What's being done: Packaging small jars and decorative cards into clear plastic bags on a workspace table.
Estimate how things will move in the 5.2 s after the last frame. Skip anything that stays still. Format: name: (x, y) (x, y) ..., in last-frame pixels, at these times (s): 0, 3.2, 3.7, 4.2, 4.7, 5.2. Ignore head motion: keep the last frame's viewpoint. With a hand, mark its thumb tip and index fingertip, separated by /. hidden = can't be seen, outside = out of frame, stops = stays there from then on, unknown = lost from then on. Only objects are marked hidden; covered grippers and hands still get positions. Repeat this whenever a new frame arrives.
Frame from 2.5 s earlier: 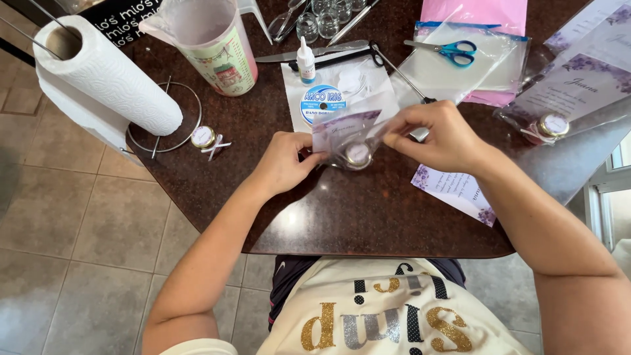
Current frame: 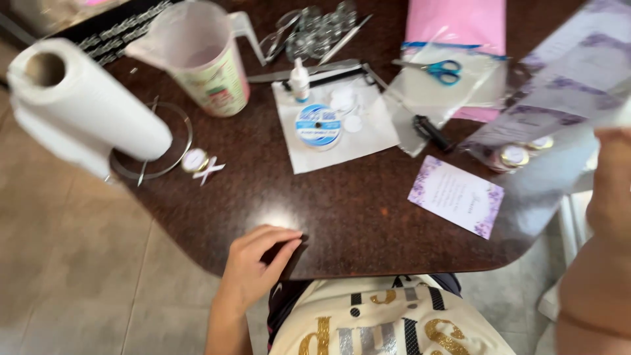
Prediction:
clear plastic bag: (458, 81) (460, 77) (462, 67) outside (388, 187) (357, 205)
right hand: (604, 145)/(585, 129) (470, 53)/(457, 60) (481, 40)/(477, 34) outside (376, 134)/(375, 124) (368, 144)/(361, 156)

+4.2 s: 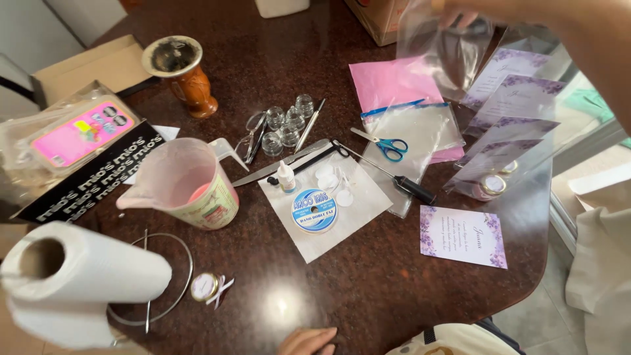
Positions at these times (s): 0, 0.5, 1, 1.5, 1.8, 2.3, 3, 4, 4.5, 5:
clear plastic bag: (444, 47) (433, 294) (406, 313) (369, 321) (382, 328) (368, 295) (353, 298) (379, 284) (380, 249) (376, 257)
blue-handled scissors: (384, 145) (384, 145) (384, 145) (384, 145) (384, 144) (384, 142) (459, 215) (385, 266) (404, 257) (430, 260)
left hand: (332, 343)/(334, 329) (416, 277)/(410, 263) (357, 255)/(371, 263) (365, 286)/(361, 280) (338, 271)/(356, 277) (337, 259)/(355, 261) (342, 247)/(346, 257) (382, 225)/(364, 180) (336, 231)/(344, 214) (332, 238)/(341, 219)
right hand: (433, 14)/(432, 28) (398, 239)/(393, 230) (392, 249)/(385, 257) (380, 262)/(378, 262) (380, 154)/(362, 158) (389, 146)/(405, 134) (472, 153)/(461, 126) (374, 213)/(362, 200) (383, 202)/(373, 187) (393, 202)/(379, 192)

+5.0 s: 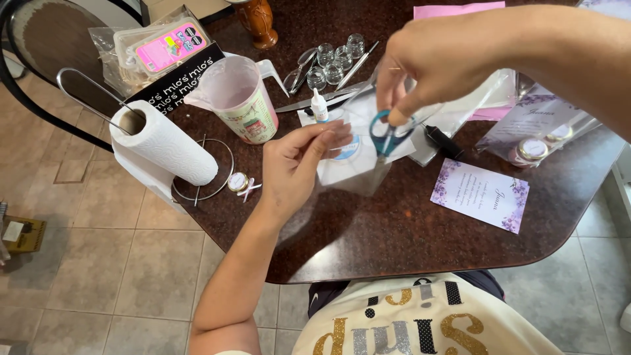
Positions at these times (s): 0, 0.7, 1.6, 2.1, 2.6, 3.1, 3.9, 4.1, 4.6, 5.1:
clear plastic bag: (365, 163) (366, 174) (351, 192) (364, 194) (306, 300) (313, 304) (332, 198) (345, 188) (363, 192) (362, 165)
blue-handled scissors: (385, 145) (374, 146) (379, 163) (409, 121) (429, 92) (443, 72) stops
small pink jar with gold lid and ribbon: (239, 182) (239, 182) (239, 182) (239, 182) (239, 182) (239, 180) (306, 134) (348, 135) (378, 134) (413, 87)
left hand: (329, 136)/(342, 126) (358, 160)/(362, 141) (345, 169)/(346, 177) (326, 190)/(324, 198) outside (238, 354)/outside (318, 171)/(306, 130) (353, 161)/(344, 148) (380, 162)/(367, 147) (374, 161)/(355, 128)
right hand: (394, 121)/(387, 114) (382, 126)/(377, 122) (393, 161)/(402, 152) unknown

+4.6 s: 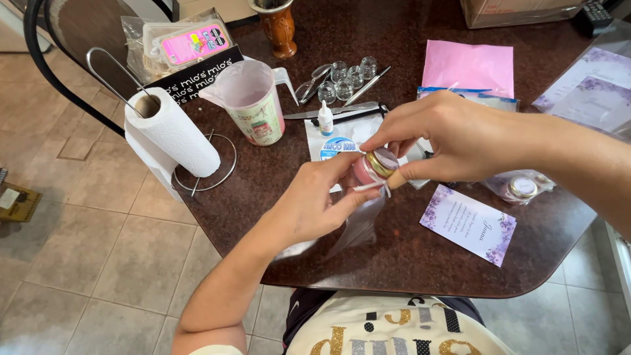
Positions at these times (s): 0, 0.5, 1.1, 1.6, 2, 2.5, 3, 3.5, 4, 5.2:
clear plastic bag: (355, 219) (358, 193) (352, 191) (354, 203) (358, 206) (360, 208) (370, 209) (360, 221) (343, 229) (359, 233)
small pink jar with gold lid and ribbon: (376, 167) (413, 129) (417, 122) (388, 135) (391, 145) (403, 147) (416, 160) (406, 169) (399, 187) (386, 219)
left hand: (375, 193)/(365, 176) (369, 191)/(355, 157) (337, 171)/(347, 171) (356, 169)/(355, 178) (360, 167)/(365, 171) (359, 178)/(356, 184) (373, 160)/(358, 178) (392, 199)/(380, 192) (388, 179)/(377, 169) (404, 176)/(395, 174)
right hand: (390, 187)/(361, 153) (431, 156)/(408, 110) (437, 147)/(414, 101) (395, 151)/(400, 129) (410, 156)/(401, 129) (406, 164)/(419, 137) (407, 180)/(426, 155) (413, 191)/(418, 151) (418, 205)/(390, 181) (383, 209)/(378, 196)

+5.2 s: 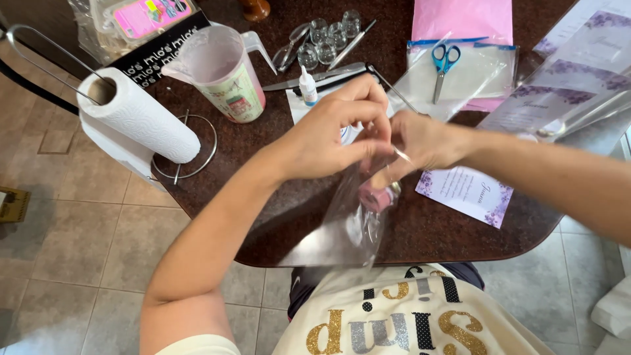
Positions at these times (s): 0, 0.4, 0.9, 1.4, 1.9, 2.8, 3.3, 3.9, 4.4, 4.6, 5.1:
clear plastic bag: (350, 212) (365, 167) (363, 167) (377, 163) (383, 171) (398, 147) (387, 143) (400, 121) (388, 132) (386, 134) (385, 140)
small pink jar with gold lid and ribbon: (379, 193) (350, 184) (345, 173) (355, 178) (360, 174) (366, 148) (374, 150) (377, 132) (375, 138) (374, 140) (374, 146)
left hand: (395, 146)/(385, 144) (384, 114)/(378, 115) (339, 191)/(349, 119) (357, 200)/(358, 168) (364, 190)/(362, 157) (366, 160)/(362, 104) (369, 148)/(361, 128) (381, 151)/(358, 119) (369, 145)/(336, 114) (370, 149)/(338, 115) (383, 156)/(351, 124)
right hand: (374, 182)/(368, 169) (378, 139)/(364, 166) (371, 167)/(389, 160) (416, 114)/(408, 148) (392, 165)/(379, 159) (377, 163)/(381, 143) (374, 146)/(380, 135) (419, 97)/(386, 109) (398, 126)/(375, 130) (395, 130)/(373, 134) (385, 140)/(366, 147)

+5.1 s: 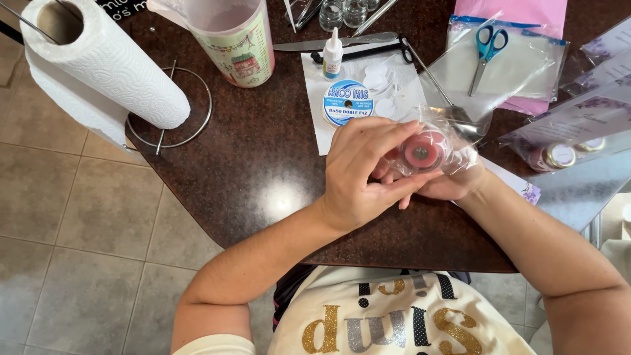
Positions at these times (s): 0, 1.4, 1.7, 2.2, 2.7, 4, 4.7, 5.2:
clear plastic bag: (439, 146) (434, 122) (426, 121) (440, 78) (432, 90) (446, 146) (451, 175) (437, 164)
small pink jar with gold lid and ribbon: (423, 151) (402, 124) (398, 120) (397, 118) (404, 131) (413, 166) stops
left hand: (438, 169)/(413, 126) (397, 148)/(385, 102) (392, 146)/(384, 109) (376, 115)/(393, 107) (378, 129)/(408, 112) (415, 188)/(420, 155) (408, 188)/(410, 155) (408, 190)/(412, 157)
right hand: (432, 144)/(402, 146) (418, 141)/(426, 116) (410, 136)/(419, 103) (523, 5)/(447, 47) (460, 64)/(460, 60) (481, 136)/(458, 152) (481, 177)/(452, 161) (444, 183)/(427, 144)

